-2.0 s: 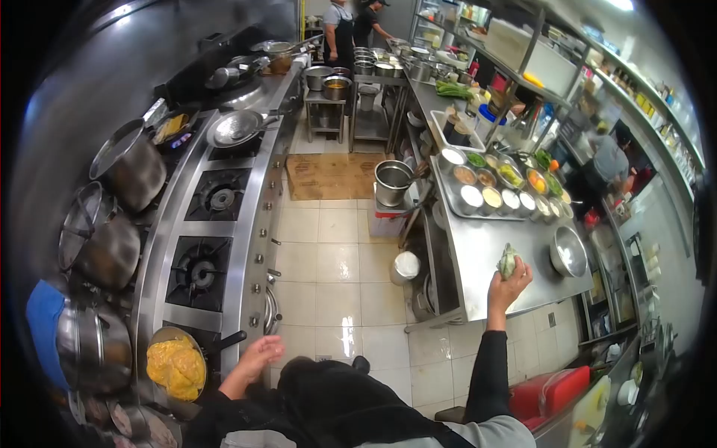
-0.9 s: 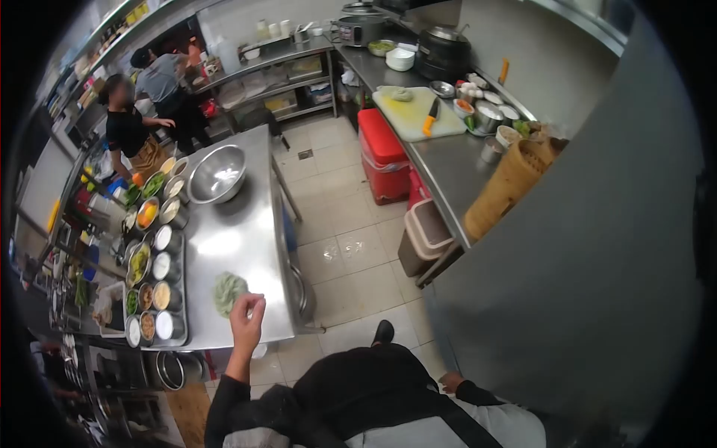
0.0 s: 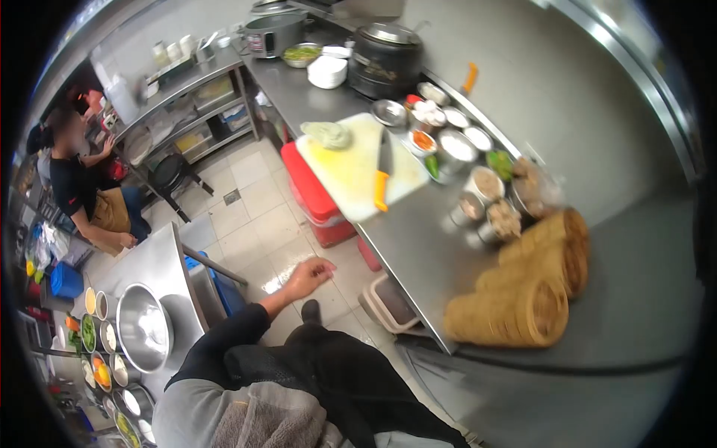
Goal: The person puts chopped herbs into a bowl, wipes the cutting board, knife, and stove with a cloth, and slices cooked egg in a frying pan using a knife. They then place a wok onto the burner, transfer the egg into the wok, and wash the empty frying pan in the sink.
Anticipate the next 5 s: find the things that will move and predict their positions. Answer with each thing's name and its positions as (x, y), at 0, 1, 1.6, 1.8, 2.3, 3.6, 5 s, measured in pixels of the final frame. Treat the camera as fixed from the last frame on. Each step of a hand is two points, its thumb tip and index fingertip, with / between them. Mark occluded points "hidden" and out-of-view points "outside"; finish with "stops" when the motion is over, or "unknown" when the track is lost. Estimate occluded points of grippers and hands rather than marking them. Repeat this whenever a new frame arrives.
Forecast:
knife with orange-yellow handle: (467, 85) (473, 84) (472, 37) (474, 49) (401, 406) outside hidden
left hand: (330, 275)/(331, 269) (226, 286)/(221, 290) (229, 246)/(227, 251) (236, 240)/(233, 242) (291, 204)/(288, 205) (424, 423)/(425, 419) outside
right hand: (403, 409)/(410, 412) (470, 83)/(476, 76) (478, 26)/(489, 23) (484, 40)/(495, 36) (429, 395)/(404, 398) unknown

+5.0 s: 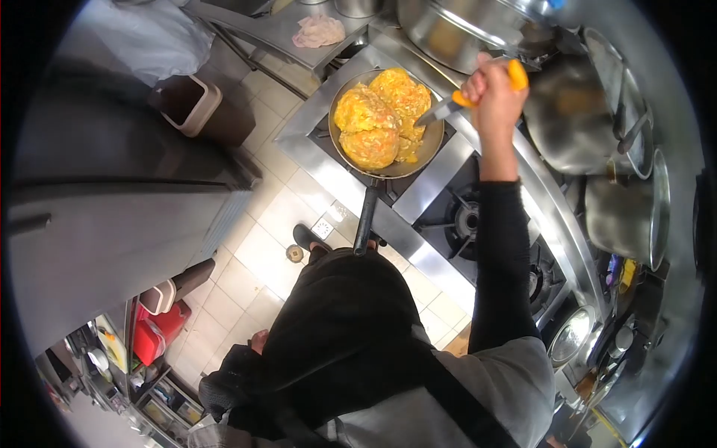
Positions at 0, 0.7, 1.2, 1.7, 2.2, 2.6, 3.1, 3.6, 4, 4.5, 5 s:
knife with orange-yellow handle: (462, 99) (433, 120) (460, 81) (433, 105) (448, 88) (426, 115) (449, 62) (426, 145) (446, 86) (424, 148) (380, 135)
left hand: (263, 329)/(264, 333) (290, 276)/(295, 273) (367, 221)/(363, 233) (367, 220)/(361, 233) (363, 220)/(359, 230) (363, 218)/(359, 227) (363, 219)/(358, 227) (361, 216)/(358, 226) (352, 208)/(354, 227) (347, 206)/(350, 229) (343, 205)/(342, 228)
right hand: (483, 58)/(486, 73) (449, 88)/(448, 107) (485, 22)/(482, 48) (440, 76)/(441, 98) (467, 40)/(472, 67) (437, 87)/(441, 100) (470, 13)/(483, 34) (442, 133)/(447, 142) (451, 52)/(459, 68) (424, 132)/(425, 139) (386, 108)/(400, 118)

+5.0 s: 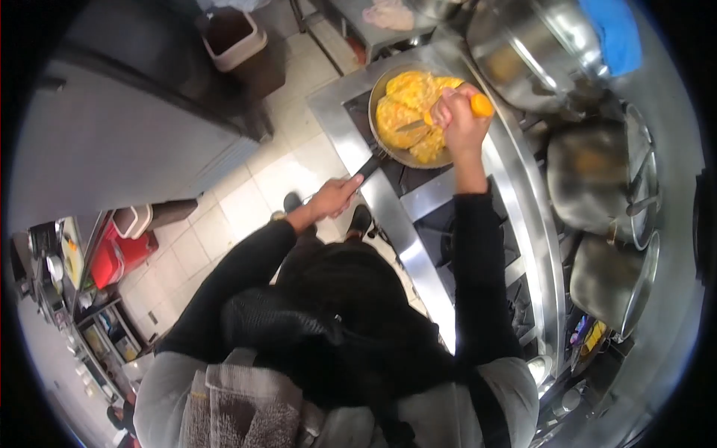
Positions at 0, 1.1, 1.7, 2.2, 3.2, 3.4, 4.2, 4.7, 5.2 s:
knife with orange-yellow handle: (432, 118) (473, 150) (457, 125) (467, 122) (454, 97) (476, 129) (488, 142) (510, 105) (448, 150)
left hand: (360, 177)/(351, 200) (355, 169)/(347, 190) (355, 172)/(348, 188) (356, 171)/(347, 189) (355, 170)/(341, 189) (356, 175)/(341, 190) (356, 172)/(337, 185) (355, 169)/(333, 185) (359, 173)/(339, 189)
right hand: (447, 95)/(456, 109) (517, 143)/(517, 155) (492, 110)/(490, 115) (502, 97)/(504, 112) (495, 68)/(493, 82) (528, 121)/(518, 132) (532, 133)/(526, 145) (526, 74)/(531, 86) (448, 137)/(448, 148)

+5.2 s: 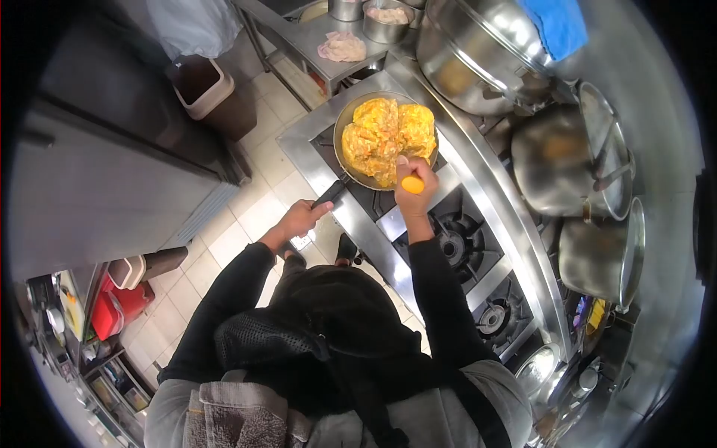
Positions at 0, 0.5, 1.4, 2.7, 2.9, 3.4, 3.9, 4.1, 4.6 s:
knife with orange-yellow handle: (407, 170) (444, 114) (451, 104) (471, 155) (481, 149) (476, 172) (290, 100) (283, 75) (321, 39)
left hand: (331, 204)/(316, 222) (330, 203)/(314, 218) (330, 202)/(315, 218) (309, 203)/(304, 208) (259, 210)/(265, 213) (220, 233)/(223, 241) (281, 136)/(298, 141) (298, 92)/(299, 105) (328, 54)/(329, 54)
right hand: (405, 158)/(407, 169) (466, 81)/(466, 90) (475, 68)/(475, 77) (497, 125)/(495, 137) (531, 132)/(521, 132) (514, 187)/(504, 183) (306, 149)/(310, 143) (290, 126)/(293, 127) (285, 243)/(287, 247)

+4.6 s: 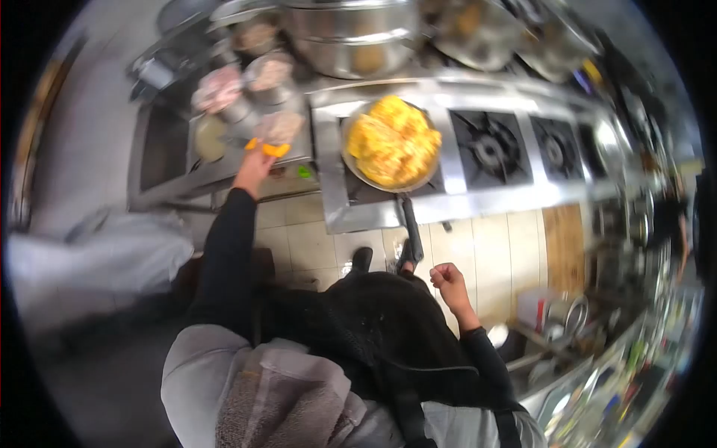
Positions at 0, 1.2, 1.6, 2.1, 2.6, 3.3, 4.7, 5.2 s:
large steel wok: hidden hidden hidden (463, 215) (470, 215) (484, 252) (527, 154) (508, 142)
left hand: (272, 147)/(271, 146) (459, 247)/(449, 242) (453, 232)/(451, 221) (471, 229)/(469, 223) (478, 234)/(478, 221) (462, 269)/(455, 262) (367, 304)/(365, 299) (373, 303)/(370, 301)
right hand: (432, 272)/(435, 272) (466, 351)/(462, 351) (456, 337)/(454, 338) (479, 257)/(468, 256) (469, 217)/(468, 219) (505, 265)/(501, 265) (561, 205)/(559, 207) (497, 186)/(493, 191)

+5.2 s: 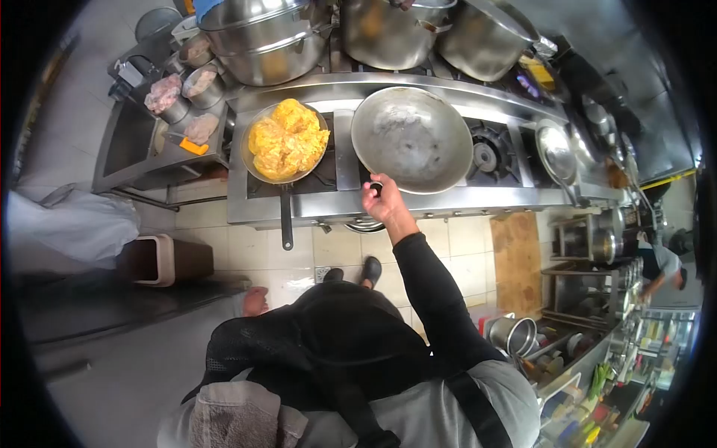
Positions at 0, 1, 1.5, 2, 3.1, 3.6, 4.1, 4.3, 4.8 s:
frying pan with black handle: (285, 143) (285, 143) (284, 144) (284, 146) (366, 109) (392, 113) (378, 86) (369, 98) (372, 87)
yellow cooked egg: (288, 140) (288, 140) (288, 140) (285, 141) (371, 111) (403, 125) (419, 124) (401, 128) (377, 146)
left hand: (269, 295)/(268, 293) (257, 251)/(259, 256) (283, 209)/(295, 209) (284, 221)/(279, 206) (323, 161)/(318, 160) (345, 151)/(337, 137) (336, 147)/(329, 130) (330, 167)/(324, 151) (329, 163)/(323, 148)
right hand: (371, 176)/(371, 183) (396, 158)/(397, 172) (391, 119)/(385, 137) (264, 212)/(268, 212) (316, 132)/(308, 141) (352, 118)/(345, 123) (354, 143)/(353, 157) (431, 107)/(447, 88) (402, 120)/(417, 109)

